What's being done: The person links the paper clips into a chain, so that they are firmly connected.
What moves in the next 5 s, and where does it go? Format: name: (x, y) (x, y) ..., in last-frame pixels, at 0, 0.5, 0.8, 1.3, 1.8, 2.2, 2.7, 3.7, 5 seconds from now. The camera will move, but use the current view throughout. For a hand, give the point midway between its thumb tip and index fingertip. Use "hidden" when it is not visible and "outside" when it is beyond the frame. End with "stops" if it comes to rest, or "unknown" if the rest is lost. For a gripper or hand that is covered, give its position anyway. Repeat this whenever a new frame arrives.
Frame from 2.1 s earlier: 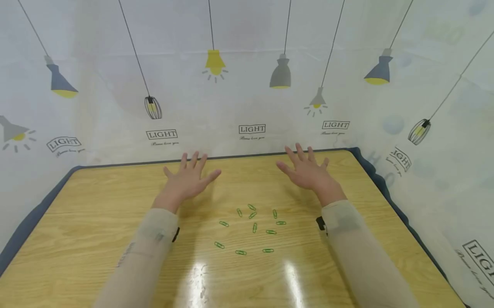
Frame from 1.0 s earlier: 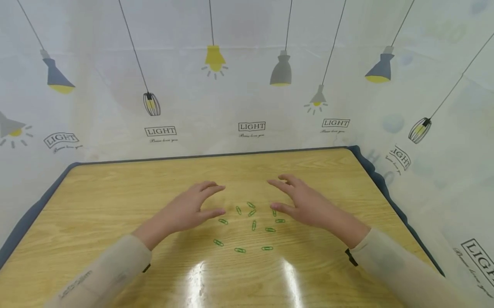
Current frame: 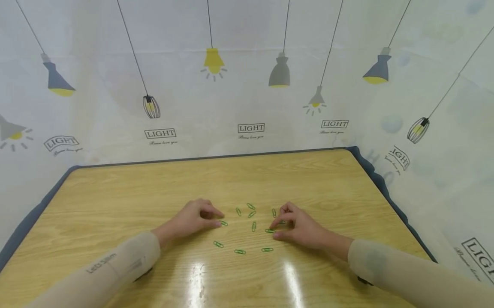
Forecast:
green paper clip: (224, 223) (224, 224) (222, 225) (221, 209) (228, 205) (231, 205) (236, 205) (241, 206) (245, 206)
green paper clip: (269, 231) (271, 235) (273, 235) (276, 195) (260, 193) (253, 193) (248, 200) (244, 204) (247, 205)
left hand: (225, 217) (223, 219) (222, 218) (222, 204) (228, 201) (231, 202) (235, 202) (241, 203) (248, 205)
right hand: (271, 230) (273, 231) (276, 228) (275, 191) (261, 193) (253, 192) (252, 196) (246, 201) (249, 203)

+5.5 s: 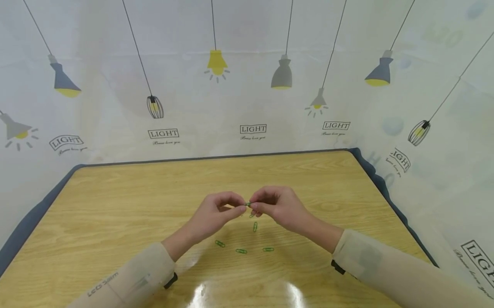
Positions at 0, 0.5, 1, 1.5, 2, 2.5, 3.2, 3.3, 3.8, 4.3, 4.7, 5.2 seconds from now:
green paper clip: (246, 205) (245, 206) (240, 213) (239, 216) (241, 216) (239, 216) (241, 216) (242, 216) (244, 216) (244, 217) (242, 217) (240, 218)
green paper clip: (280, 222) (280, 222) (280, 222) (280, 222) (281, 222) (283, 218) (258, 189) (254, 193) (253, 203) stops
right hand: (251, 203) (251, 203) (270, 197) (281, 213) (282, 219) (283, 212) (260, 189) (257, 191) (254, 200) stops

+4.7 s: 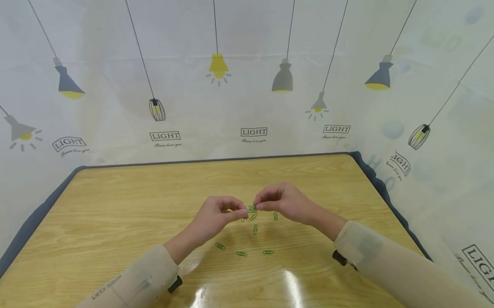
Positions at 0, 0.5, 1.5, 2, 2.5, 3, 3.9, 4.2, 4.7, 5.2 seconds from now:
green paper clip: (250, 210) (249, 210) (251, 211) (248, 214) (245, 216) (245, 217) stops
green paper clip: (276, 216) (276, 216) (276, 216) (276, 216) (276, 216) (276, 216) (277, 219) (276, 219) (276, 210) (260, 194)
right hand: (255, 204) (257, 203) (254, 203) (255, 204) (268, 194) (276, 207) (277, 215) (277, 215) (274, 207) (262, 191)

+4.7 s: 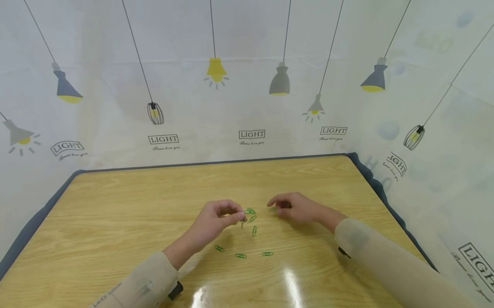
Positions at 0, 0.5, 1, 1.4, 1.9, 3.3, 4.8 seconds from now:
green paper clip: (249, 211) (250, 212) (248, 211) (250, 213) (251, 213) (252, 213) (237, 215)
green paper clip: (275, 211) (259, 195) (248, 204) (251, 207) (252, 207) (253, 207) (245, 204)
left hand: (246, 211) (247, 211) (246, 210) (248, 211) (248, 210) (253, 210) (242, 202)
right hand: (273, 208) (260, 193) (250, 200) (252, 202) (252, 203) (255, 203) (264, 240)

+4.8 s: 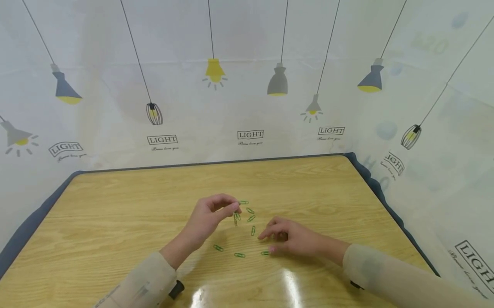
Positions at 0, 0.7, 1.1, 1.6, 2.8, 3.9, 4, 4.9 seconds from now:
green paper clip: (266, 253) (265, 256) (266, 244) (259, 197) (244, 198) (247, 198) (246, 199) (243, 200)
right hand: (263, 240) (267, 251) (265, 237) (260, 194) (246, 195) stops

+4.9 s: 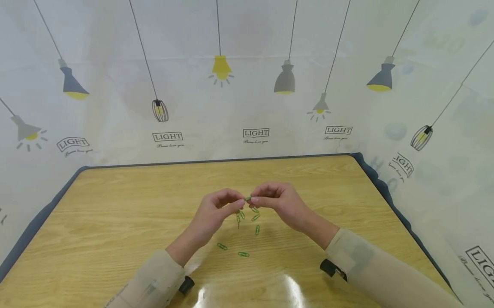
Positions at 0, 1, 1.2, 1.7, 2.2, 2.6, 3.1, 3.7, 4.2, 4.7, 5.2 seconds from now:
green paper clip: (239, 225) (226, 226) (229, 220) (222, 224) hidden hidden hidden hidden hidden hidden hidden
green paper clip: (249, 199) (244, 197) (241, 196) (240, 195) (241, 196) (240, 196) (240, 195) (239, 199) (240, 201) stops
green paper clip: (255, 210) (255, 210) (255, 210) (253, 207) (253, 208) (253, 208) (253, 193) (240, 192) (240, 194) (243, 200) (245, 203)
left hand: (246, 198) (240, 197) (238, 196) (236, 196) (237, 196) (236, 196) (236, 196) (236, 198) (237, 199) stops

